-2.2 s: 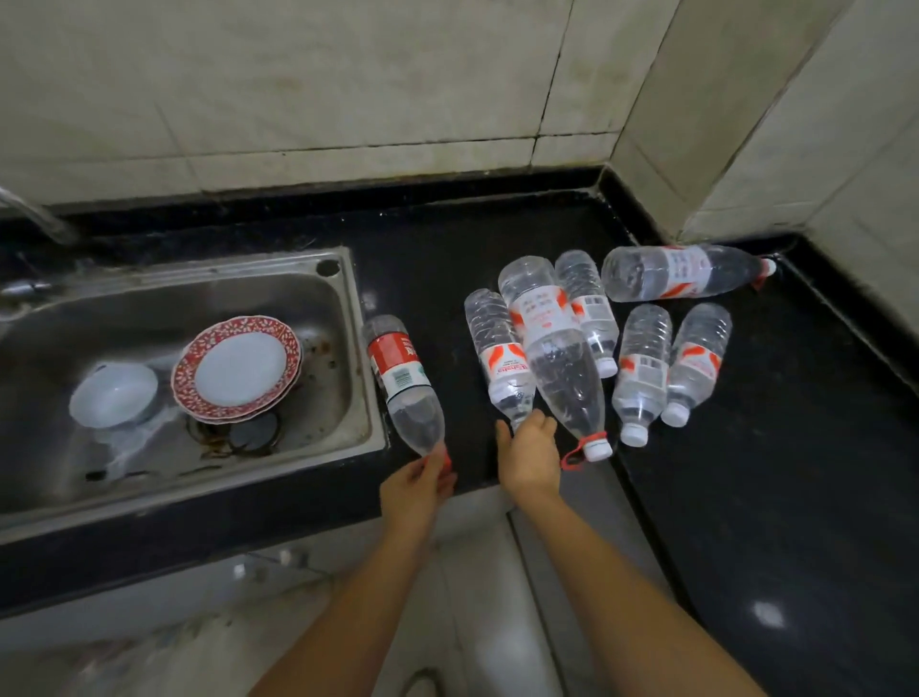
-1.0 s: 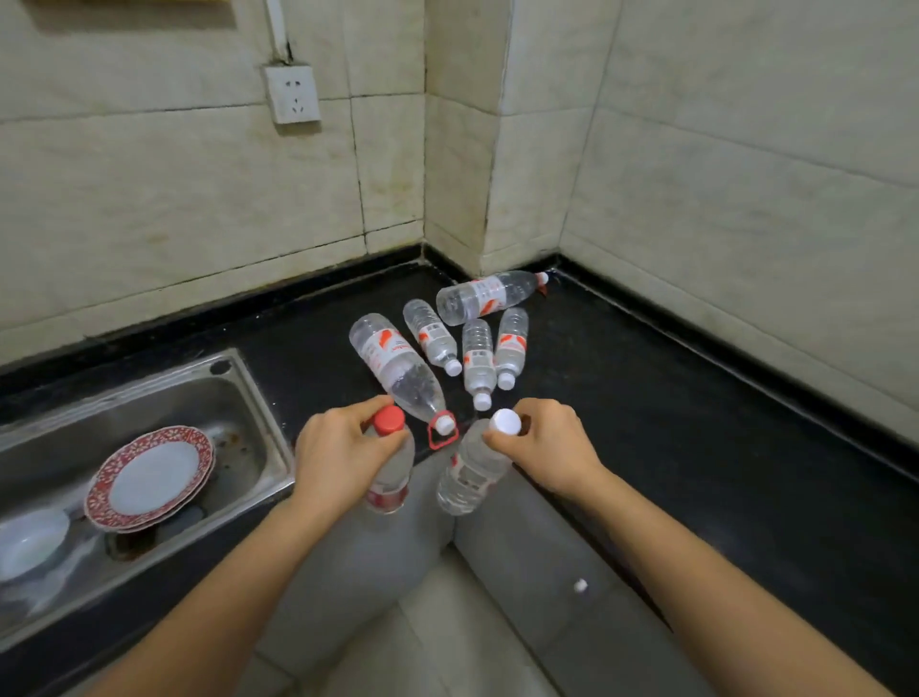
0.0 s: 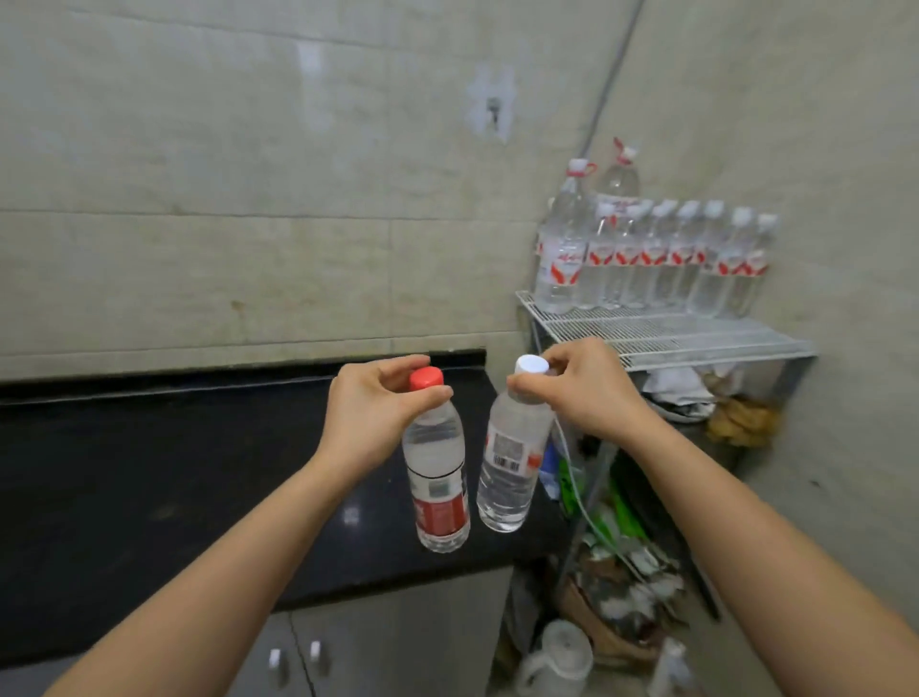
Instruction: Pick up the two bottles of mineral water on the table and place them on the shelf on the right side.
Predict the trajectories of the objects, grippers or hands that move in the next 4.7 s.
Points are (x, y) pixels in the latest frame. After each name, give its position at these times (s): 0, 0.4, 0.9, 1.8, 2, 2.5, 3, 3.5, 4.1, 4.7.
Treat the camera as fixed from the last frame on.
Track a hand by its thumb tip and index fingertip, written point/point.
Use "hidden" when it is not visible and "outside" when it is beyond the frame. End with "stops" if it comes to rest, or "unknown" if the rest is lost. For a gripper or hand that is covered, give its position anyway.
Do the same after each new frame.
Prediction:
small red-capped water bottle: (435, 467) (582, 310) (668, 258) (677, 260) (675, 263) (674, 262) (680, 265) (678, 262) (680, 263) (686, 259)
small white-capped water bottle: (514, 450) (655, 308) (711, 255) (705, 259) (704, 260) (707, 259) (708, 258) (702, 260) (708, 258) (714, 255)
left hand: (451, 393)/(430, 357) (600, 258)/(589, 234) (689, 213)/(674, 196) (692, 223)/(676, 207) (688, 221)/(678, 218) (690, 223)/(688, 211) (691, 225)/(690, 209) (687, 225)/(681, 204) (688, 226)/(677, 210) (689, 227)/(672, 206)
right hand: (507, 381)/(531, 394) (657, 246)/(690, 264) (714, 206)/(736, 217) (700, 223)/(707, 220) (701, 227)/(708, 226) (702, 228)/(715, 228) (700, 227)/(714, 225) (699, 224)/(702, 221) (705, 224)/(702, 217) (709, 212)/(707, 202)

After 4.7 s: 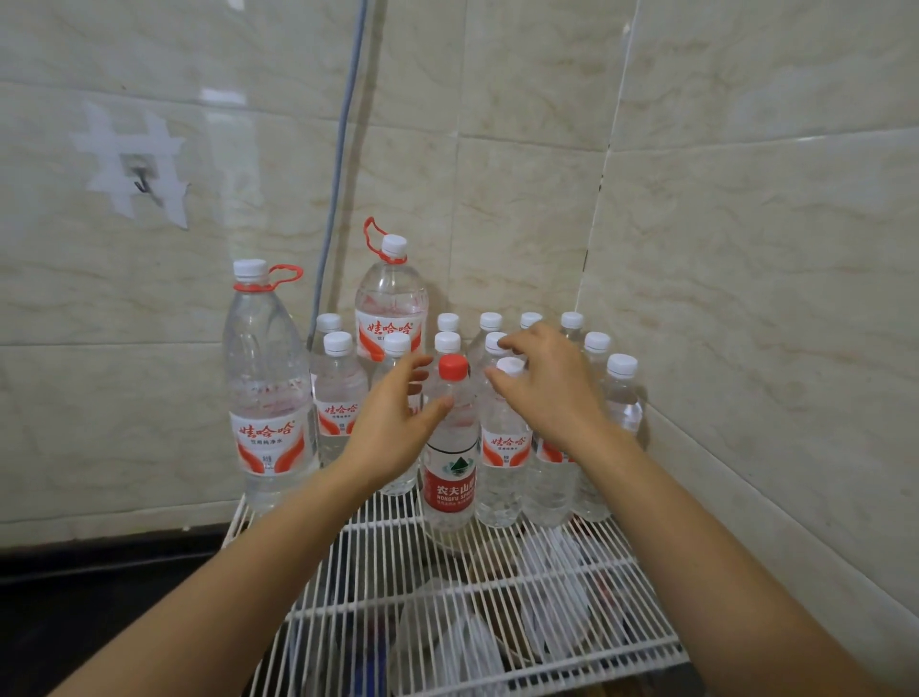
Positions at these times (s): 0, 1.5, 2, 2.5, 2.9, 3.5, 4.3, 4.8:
small white-capped water bottle: hidden hidden hidden hidden hidden outside outside (80, 565)

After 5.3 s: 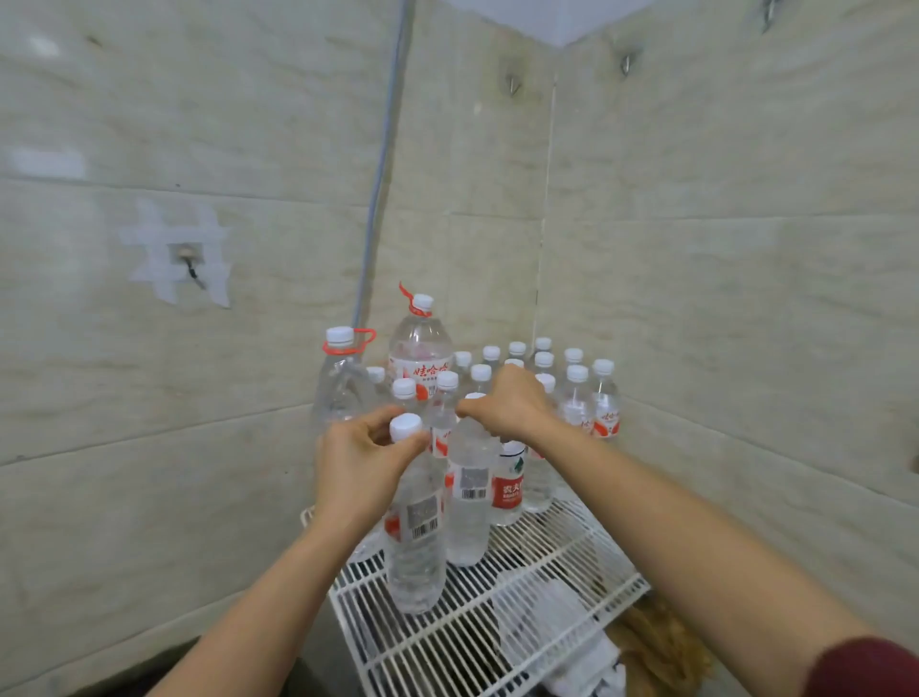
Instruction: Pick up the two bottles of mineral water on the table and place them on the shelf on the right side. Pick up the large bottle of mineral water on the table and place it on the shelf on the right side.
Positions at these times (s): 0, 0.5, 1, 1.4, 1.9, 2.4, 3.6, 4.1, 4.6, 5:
small white-capped water bottle: (414, 517) (424, 500) (428, 497) (418, 499) (435, 475) (435, 475) hidden hidden hidden hidden
small white-capped water bottle: (470, 481) (471, 473) (474, 464) (473, 464) (476, 463) (475, 463) hidden hidden hidden hidden
left hand: (430, 435)/(428, 418) (441, 429)/(428, 403) (429, 432)/(449, 408) (427, 431)/(430, 397) (441, 411)/(428, 364) (440, 416)/(427, 394) unknown
right hand: (457, 407)/(488, 411) (453, 415)/(469, 405) (462, 415)/(480, 398) (458, 414)/(474, 395) (457, 412)/(480, 391) (458, 414)/(482, 401) unknown

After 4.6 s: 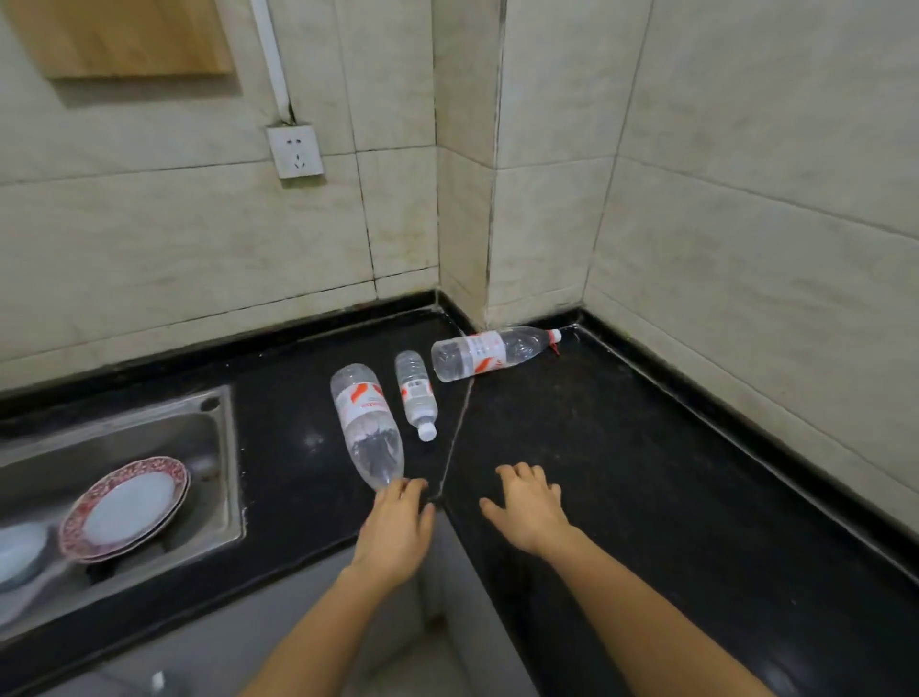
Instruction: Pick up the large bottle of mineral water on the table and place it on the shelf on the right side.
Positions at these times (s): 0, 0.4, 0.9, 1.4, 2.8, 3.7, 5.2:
large water bottle with red handle: (368, 425) (368, 425) (370, 425) (400, 450) hidden hidden hidden
left hand: (430, 499)/(424, 476) (365, 459)/(373, 417) (360, 454)/(393, 413) (391, 478)/(431, 429) unknown
right hand: (483, 494)/(498, 465) (400, 484)/(418, 480) (399, 481)/(395, 494) (455, 482)/(460, 494) unknown

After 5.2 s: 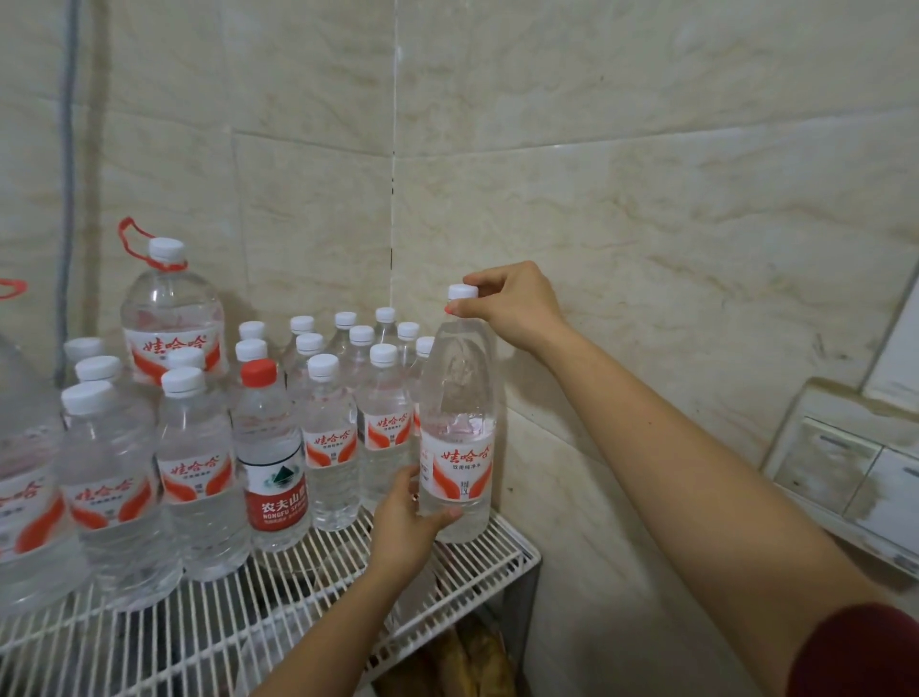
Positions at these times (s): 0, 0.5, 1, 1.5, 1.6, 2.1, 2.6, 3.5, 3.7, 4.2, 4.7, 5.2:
left hand: (462, 507)/(427, 464) (475, 502)/(433, 467) (419, 502)/(396, 474) outside unknown
right hand: (446, 305)/(461, 280) (455, 303)/(468, 277) (423, 381)/(428, 350) outside unknown

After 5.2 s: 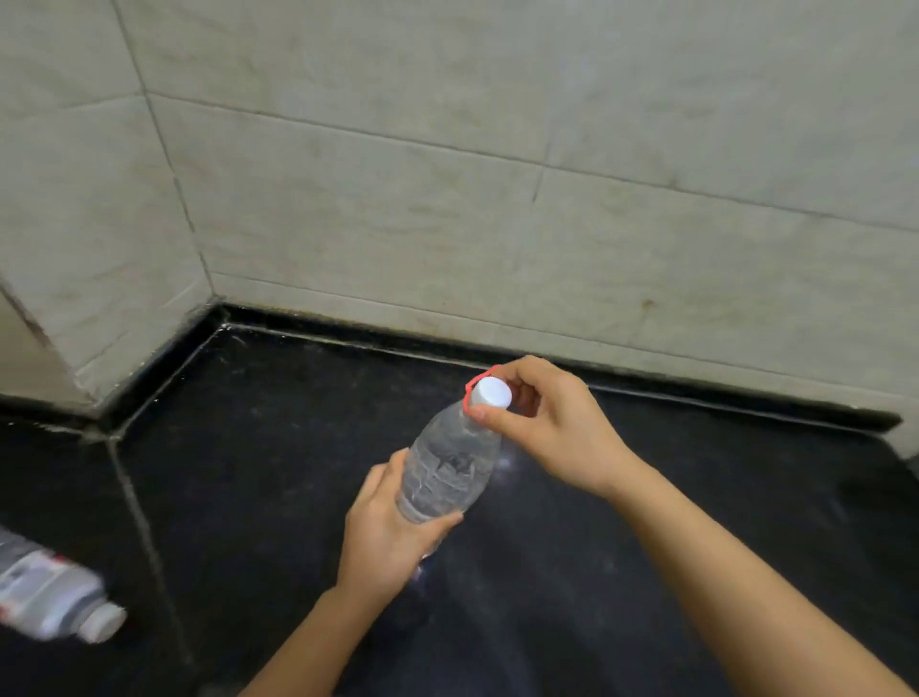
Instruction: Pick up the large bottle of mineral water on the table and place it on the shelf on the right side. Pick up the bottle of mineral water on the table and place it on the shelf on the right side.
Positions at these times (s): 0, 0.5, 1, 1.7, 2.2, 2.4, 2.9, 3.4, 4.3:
large water bottle with red handle: (449, 467) outside outside outside outside outside outside outside outside
left hand: (463, 524)/(433, 460) outside outside outside outside outside outside outside outside
right hand: (470, 412)/(477, 395) outside outside outside outside outside outside outside outside

